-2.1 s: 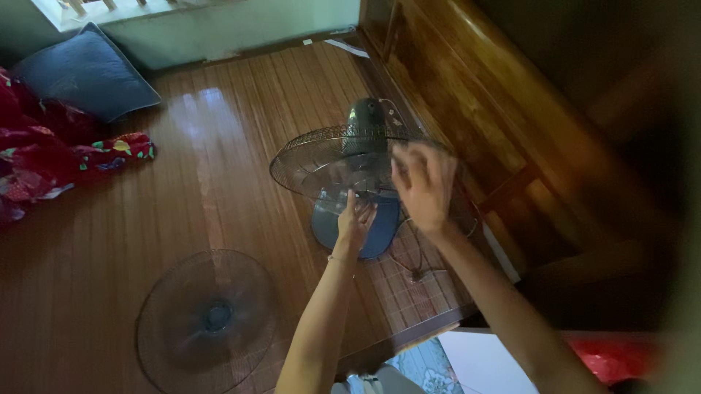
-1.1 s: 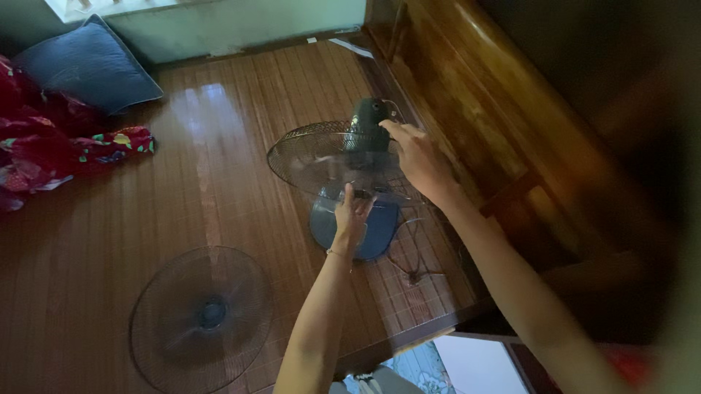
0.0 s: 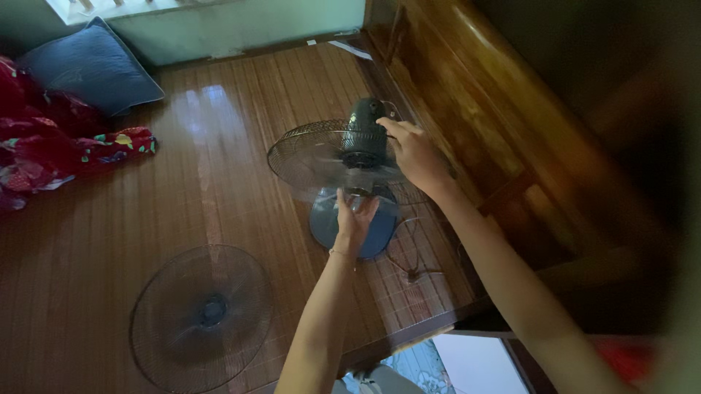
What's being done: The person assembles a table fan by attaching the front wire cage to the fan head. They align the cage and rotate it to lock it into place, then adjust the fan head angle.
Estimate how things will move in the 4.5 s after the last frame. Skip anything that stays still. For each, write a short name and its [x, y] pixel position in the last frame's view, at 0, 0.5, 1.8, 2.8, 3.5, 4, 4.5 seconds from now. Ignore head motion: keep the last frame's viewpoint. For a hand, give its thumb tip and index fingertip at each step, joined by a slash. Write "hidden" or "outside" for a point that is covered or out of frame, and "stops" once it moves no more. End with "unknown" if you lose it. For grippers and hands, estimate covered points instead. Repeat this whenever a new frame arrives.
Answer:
left hand: [340, 191]/[357, 191] [355, 187]/[346, 191] [356, 196]/[345, 192] [372, 188]/[345, 185] [372, 187]/[345, 186] [374, 191]/[346, 186] [365, 186]/[356, 187]

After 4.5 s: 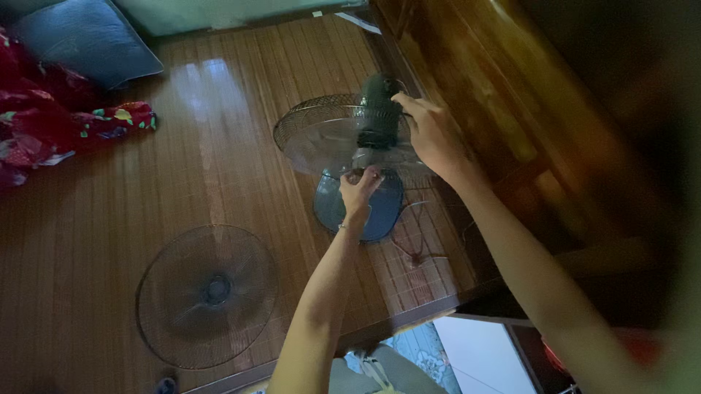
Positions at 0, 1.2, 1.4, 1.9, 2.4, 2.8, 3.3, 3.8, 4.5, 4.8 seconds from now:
clear plastic fan blade: [367, 161] [367, 160] [364, 160] [364, 159] [361, 161] [364, 159] [361, 161] [361, 165] [349, 221] [352, 228]
left hand: [372, 168]/[362, 168] [372, 169]/[369, 177] [370, 169]/[366, 179] [371, 170]/[369, 178] [366, 171]/[368, 175] [376, 169]/[350, 167] [378, 171]/[348, 162] [363, 173]/[359, 173] [352, 244]/[337, 212] [359, 255]/[349, 229]
right hand: [408, 116]/[395, 95] [438, 128]/[432, 103] [457, 143]/[446, 114] [463, 156]/[464, 134] [463, 156]/[463, 140] [462, 153]/[464, 136] [461, 153]/[462, 134] [463, 154]/[463, 139] [459, 160]/[460, 144] [478, 194]/[498, 177]

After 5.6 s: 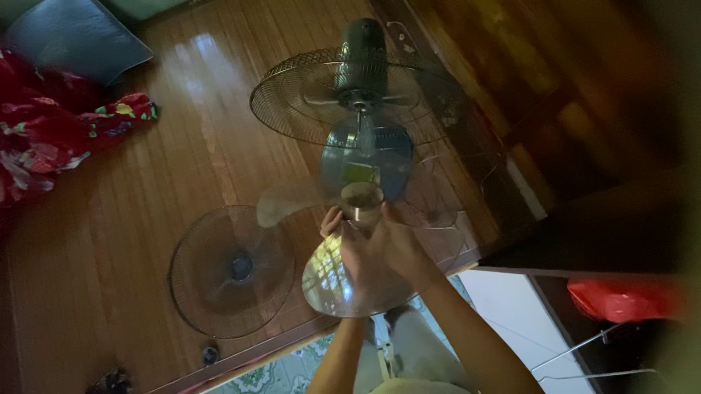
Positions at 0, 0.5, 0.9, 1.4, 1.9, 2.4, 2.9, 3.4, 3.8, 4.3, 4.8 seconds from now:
clear plastic fan blade: [361, 205] [375, 173] [365, 156] [364, 150] [362, 147] [357, 133] [364, 129] [367, 127] [364, 124] [367, 127] [368, 129]
left hand: [376, 217]/[343, 216] [266, 206]/[284, 207] [319, 75]/[331, 30] [312, 88]/[334, 50] [318, 79]/[333, 46] [317, 69]/[329, 55] [312, 81]/[326, 63] [313, 83]/[329, 59] [305, 75]/[320, 49] [314, 80]/[328, 65] [316, 74]/[331, 60]
right hand: [382, 211]/[352, 215] [388, 170]/[374, 164] [381, 155]/[365, 151] [382, 147]/[366, 144] [377, 143]/[360, 154] [373, 126]/[362, 138] [382, 118]/[357, 125] [369, 146]/[374, 147] [373, 133]/[363, 143] [353, 135]/[354, 145] [356, 136]/[358, 140]

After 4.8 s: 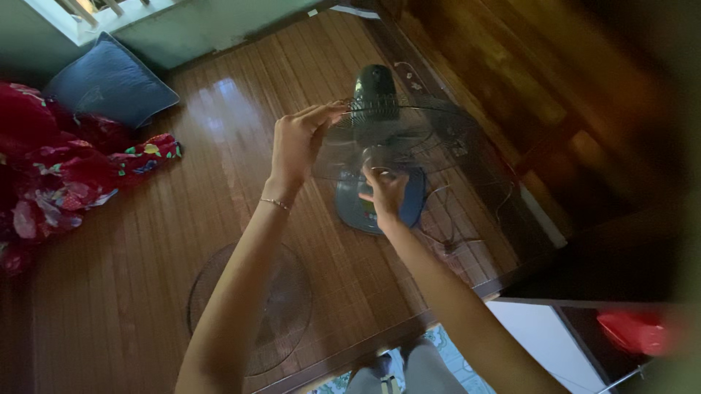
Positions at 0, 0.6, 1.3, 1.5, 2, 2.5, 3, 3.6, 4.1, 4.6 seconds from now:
right hand: [367, 168]/[368, 171] [357, 173]/[387, 167] [384, 166]/[368, 173] [394, 174]/[372, 178] [383, 163]/[364, 174] [378, 186]/[392, 179] [368, 163]/[371, 169] [377, 180]/[385, 178] [390, 163]/[365, 173] [387, 161]/[367, 163]

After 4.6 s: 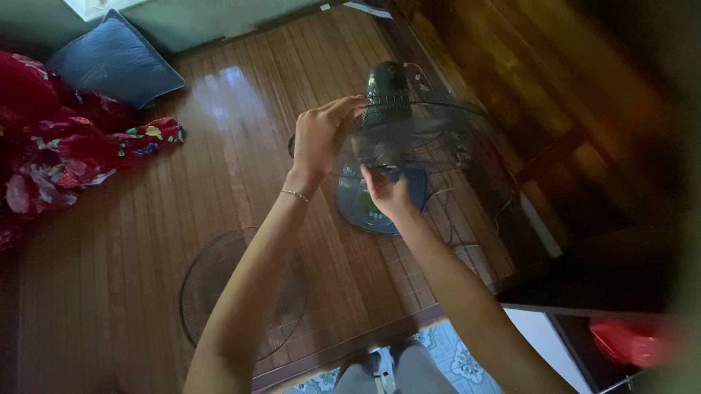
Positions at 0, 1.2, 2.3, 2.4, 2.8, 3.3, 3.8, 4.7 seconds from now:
table fan with blue base and rear cage: [387, 126] [388, 126] [389, 125] [388, 125] [388, 125] [387, 126] [388, 126] [397, 115]
left hand: [356, 113]/[364, 101] [350, 110]/[364, 98] [352, 109]/[360, 100] [351, 106]/[361, 96] [351, 107]/[361, 97] [349, 109]/[359, 98] [349, 109]/[358, 99] [355, 114]/[366, 85]
right hand: [393, 160]/[373, 161] [381, 174]/[406, 167] [399, 160]/[369, 165] [389, 161]/[382, 168] [406, 174]/[374, 183] [405, 185]/[390, 188] [384, 161]/[381, 163] [382, 157]/[385, 161]

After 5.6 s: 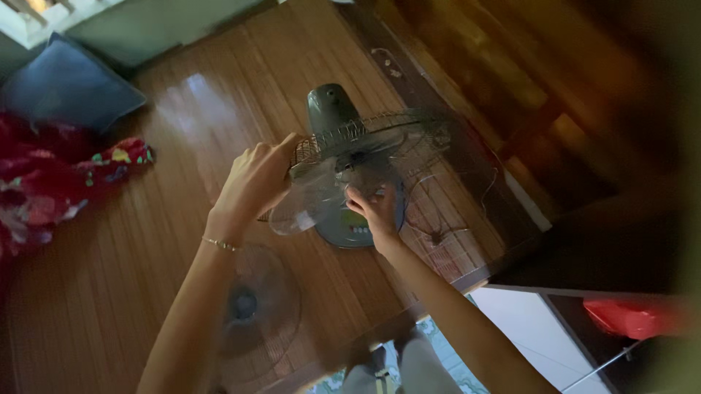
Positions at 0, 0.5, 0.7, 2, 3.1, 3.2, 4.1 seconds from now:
clear plastic fan blade: [363, 184] [364, 229] [365, 236] [368, 235] [366, 236] [366, 238] [360, 231]
table fan with blue base and rear cage: [347, 154] [353, 209] [349, 221] [352, 222] [346, 229] [346, 229] [341, 231]
left hand: [282, 164]/[301, 141] [286, 227]/[306, 202] [292, 233]/[301, 213] [294, 227]/[318, 197] [314, 234]/[314, 207] [298, 232]/[317, 204] [297, 236]/[313, 206]
right hand: [352, 191]/[369, 179] [357, 243]/[363, 232] [360, 253]/[379, 238] [354, 250]/[385, 239] [359, 258]/[389, 238] [351, 257]/[385, 240] [379, 242]/[368, 243]

